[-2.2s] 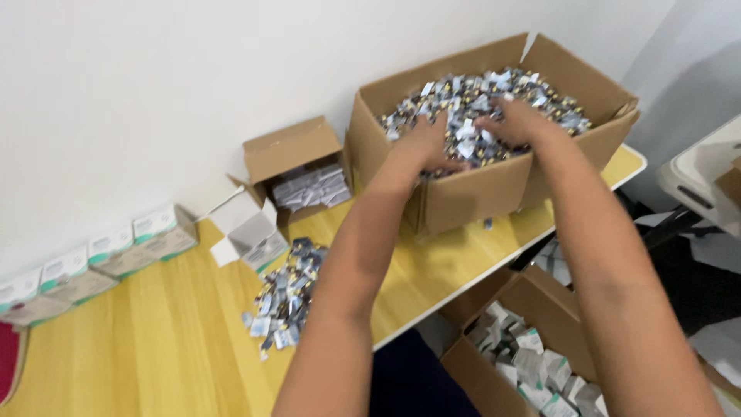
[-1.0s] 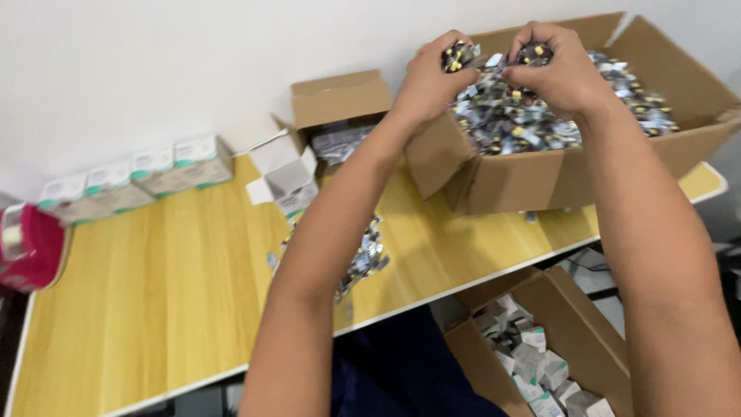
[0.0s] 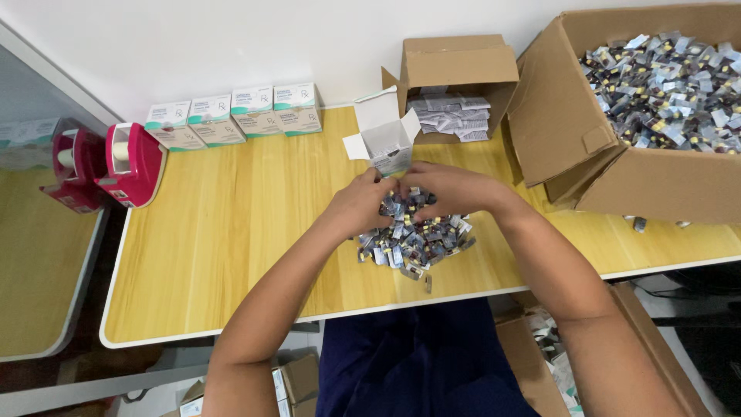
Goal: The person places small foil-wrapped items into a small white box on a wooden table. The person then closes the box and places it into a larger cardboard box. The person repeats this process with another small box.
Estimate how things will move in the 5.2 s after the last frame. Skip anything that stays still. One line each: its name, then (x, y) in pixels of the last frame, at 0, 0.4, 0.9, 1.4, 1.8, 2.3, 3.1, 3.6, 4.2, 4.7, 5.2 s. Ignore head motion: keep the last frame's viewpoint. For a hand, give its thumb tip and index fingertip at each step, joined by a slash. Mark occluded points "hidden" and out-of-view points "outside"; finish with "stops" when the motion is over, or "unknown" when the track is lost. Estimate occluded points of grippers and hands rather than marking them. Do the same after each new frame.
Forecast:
small white open box: (387, 141) (387, 141) (387, 141) (387, 141) (390, 158) (371, 150) stops
left hand: (388, 226)/(394, 190) (388, 208)/(392, 187) (380, 177)/(376, 168) (391, 172)/(387, 162) (390, 177)/(383, 168) (377, 158)/(374, 150) (372, 174)/(372, 164) (369, 208)/(371, 197) (365, 202)/(367, 194) (360, 183)/(370, 176) (353, 150)/(350, 141)
right hand: (419, 220)/(406, 197) (428, 182)/(408, 178) (426, 175)/(415, 164) (430, 161)/(426, 153) (429, 160)/(425, 151) (415, 139)/(412, 131) (400, 186)/(393, 181) (400, 202)/(394, 195) (402, 205)/(397, 199) (402, 194)/(399, 185) (396, 136)/(397, 130)

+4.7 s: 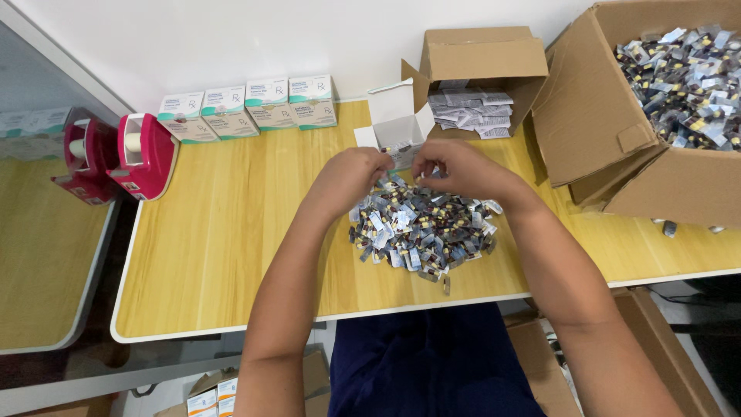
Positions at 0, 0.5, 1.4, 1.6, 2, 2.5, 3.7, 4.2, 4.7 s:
left hand: (379, 172)/(389, 166) (374, 138)/(371, 129) (397, 172)/(398, 170) (390, 186)/(393, 185) (384, 187)/(385, 188) (388, 170)/(387, 168) (356, 175)/(357, 177) (361, 178)/(358, 180) (382, 156)/(387, 148)
right hand: (421, 186)/(419, 176) (418, 126)/(419, 119) (441, 156)/(441, 147) (433, 134)/(435, 128) (416, 180)/(413, 169) (420, 170)/(418, 161) (409, 141)/(411, 126) (430, 189)/(423, 181) (413, 134)/(410, 114)

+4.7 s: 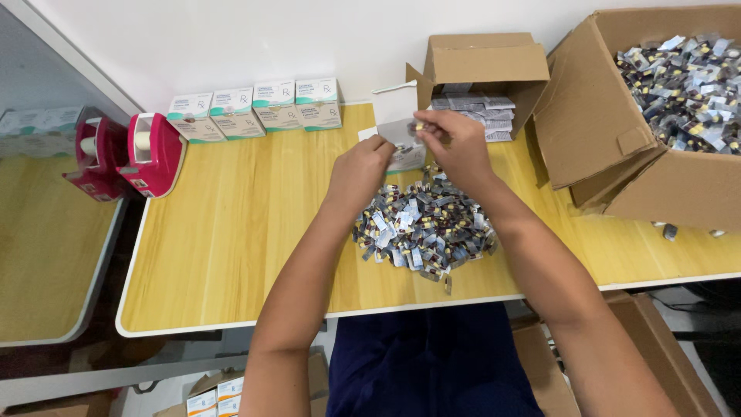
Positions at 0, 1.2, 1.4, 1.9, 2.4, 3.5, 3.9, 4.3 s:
left hand: (387, 158)/(392, 149) (377, 147)/(379, 137) (389, 142)/(392, 130) (390, 186)/(390, 187) (395, 160)/(398, 157) (373, 178)/(383, 174) (400, 156)/(399, 150) (394, 194)/(392, 193)
right hand: (417, 136)/(415, 116) (417, 152)/(416, 144) (422, 139)/(421, 124) (415, 140)/(413, 127) (427, 157)/(424, 152) (418, 137)/(417, 117) (422, 184)/(414, 177) (431, 185)/(428, 182)

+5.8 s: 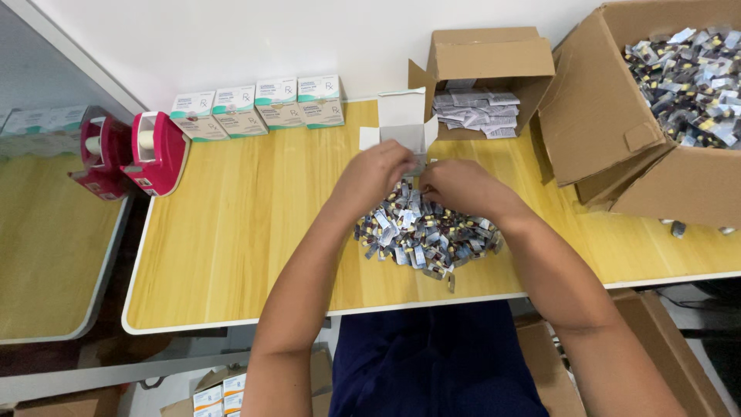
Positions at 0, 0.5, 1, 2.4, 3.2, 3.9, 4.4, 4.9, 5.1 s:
left hand: (410, 166)/(410, 162) (401, 193)/(403, 189) (401, 227)/(404, 215) (376, 201)/(386, 189) (389, 195)/(391, 187) (400, 178)/(400, 178) (385, 197)/(385, 199) (391, 160)/(389, 157) (391, 149)/(391, 128)
right hand: (429, 195)/(426, 192) (420, 147)/(421, 132) (419, 221)/(417, 206) (411, 163)/(405, 150) (429, 192)/(422, 189) (417, 187)/(412, 184) (419, 179)/(418, 176) (415, 170)/(411, 165) (414, 183)/(411, 181)

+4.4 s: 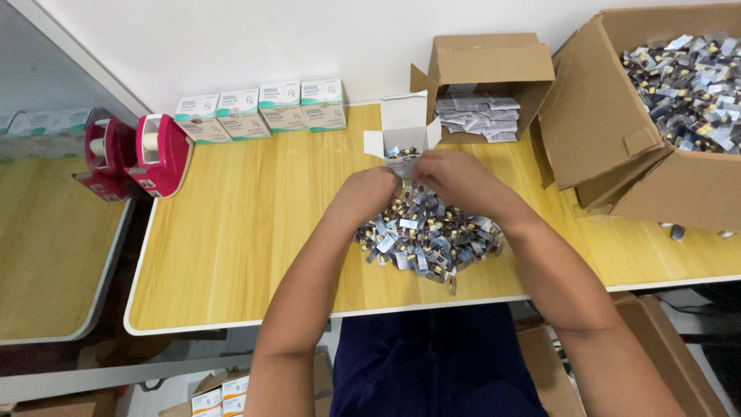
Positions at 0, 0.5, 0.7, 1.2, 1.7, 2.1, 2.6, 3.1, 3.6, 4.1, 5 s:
left hand: (387, 198)/(387, 200) (392, 161)/(391, 158) (393, 150)/(392, 129) (383, 186)/(384, 187) (391, 140)/(392, 119) (400, 192)/(395, 190) (405, 161)/(402, 159) (397, 188)/(393, 187) (401, 152)/(402, 145) (381, 180)/(380, 181) (397, 145)/(397, 135)
right hand: (421, 180)/(420, 177) (417, 171)/(412, 166) (416, 184)/(413, 182) (416, 195)/(414, 195) (420, 163)/(417, 156) (420, 162)/(417, 158) (424, 187)/(426, 183) (427, 161)/(425, 150) (418, 193)/(425, 188) (433, 152)/(433, 144) (430, 169)/(428, 165)

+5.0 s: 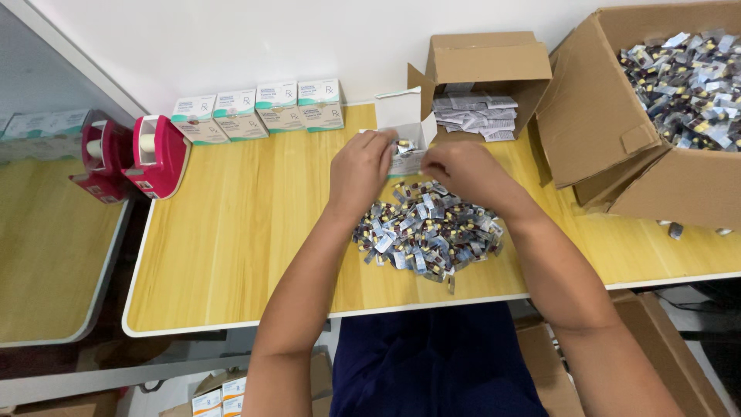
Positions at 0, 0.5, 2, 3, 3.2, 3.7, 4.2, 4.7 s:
left hand: (394, 145)/(394, 136) (390, 165)/(392, 160) (392, 139)/(387, 127) (395, 138)/(392, 136) (377, 127)/(369, 107) (401, 185)/(398, 164) (387, 184)/(388, 180) (381, 200)/(388, 192)
right hand: (427, 169)/(425, 165) (425, 173)/(423, 170) (420, 182)/(420, 181) (422, 141)/(421, 131) (417, 165)/(413, 155) (420, 147)/(421, 142) (431, 162)/(424, 154) (424, 197)/(421, 190)

